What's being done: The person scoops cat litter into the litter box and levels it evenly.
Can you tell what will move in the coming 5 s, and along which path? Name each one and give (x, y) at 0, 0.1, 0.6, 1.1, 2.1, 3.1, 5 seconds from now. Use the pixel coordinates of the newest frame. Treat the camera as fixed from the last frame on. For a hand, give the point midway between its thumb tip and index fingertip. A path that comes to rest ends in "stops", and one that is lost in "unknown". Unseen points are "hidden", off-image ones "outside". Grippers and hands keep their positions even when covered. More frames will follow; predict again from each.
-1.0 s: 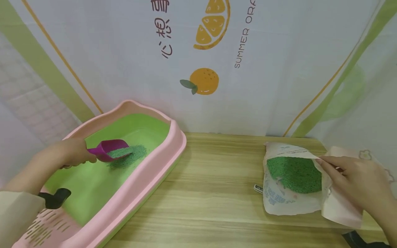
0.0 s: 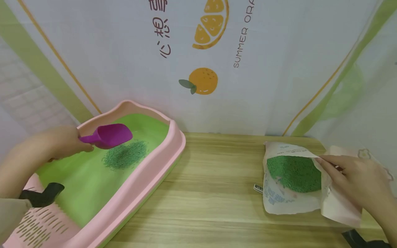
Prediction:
purple plastic scoop: (109, 136) (113, 135) (130, 129) (158, 141) (247, 180) (271, 185) hidden
left hand: (83, 152) (86, 152) (110, 148) (119, 181) (211, 204) (250, 208) unknown
right hand: (315, 159) (315, 159) (315, 159) (314, 159) (314, 157) (313, 160) (309, 164)

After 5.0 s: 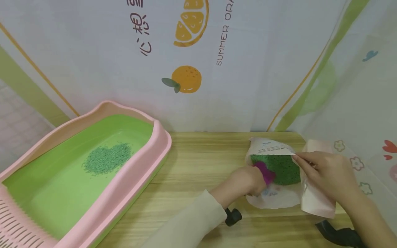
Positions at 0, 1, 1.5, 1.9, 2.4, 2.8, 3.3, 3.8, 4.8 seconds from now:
purple plastic scoop: hidden hidden (271, 164) (272, 165) (273, 166) (271, 166) (270, 168) (266, 171) (230, 181)
right hand: (291, 158) (289, 160) (290, 157) (291, 157) (294, 156) (295, 154) (294, 153) stops

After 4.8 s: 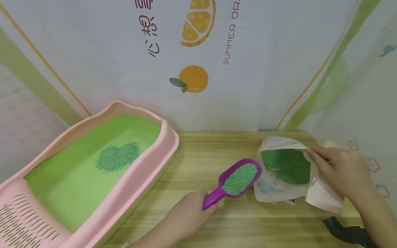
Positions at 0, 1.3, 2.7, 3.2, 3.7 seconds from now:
purple plastic scoop: (236, 180) (137, 153) (88, 170) (91, 172) (91, 173)
left hand: (214, 208) (109, 193) (57, 194) (62, 190) (61, 187)

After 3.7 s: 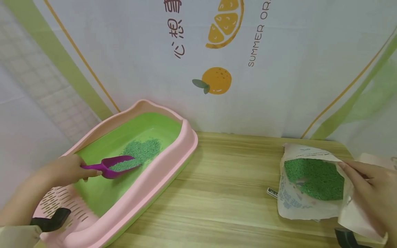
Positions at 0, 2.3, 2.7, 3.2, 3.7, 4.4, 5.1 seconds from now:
purple plastic scoop: (116, 167) (113, 152) (120, 148) (129, 142) (132, 144) (131, 149) (147, 152)
left hand: (90, 178) (84, 163) (89, 163) (106, 160) (112, 158) (116, 164) (126, 167)

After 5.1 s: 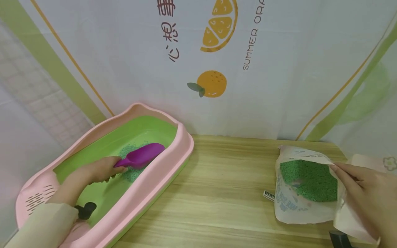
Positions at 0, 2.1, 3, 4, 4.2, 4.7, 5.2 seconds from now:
purple plastic scoop: (141, 156) hidden (152, 156) (132, 160) (127, 154) (119, 152) hidden

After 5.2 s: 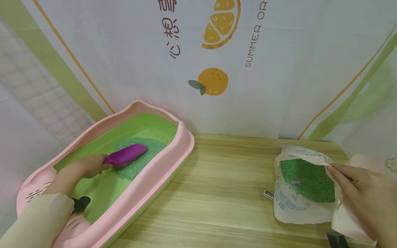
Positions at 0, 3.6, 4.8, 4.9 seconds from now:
purple plastic scoop: hidden (101, 148) (131, 150) (140, 153)

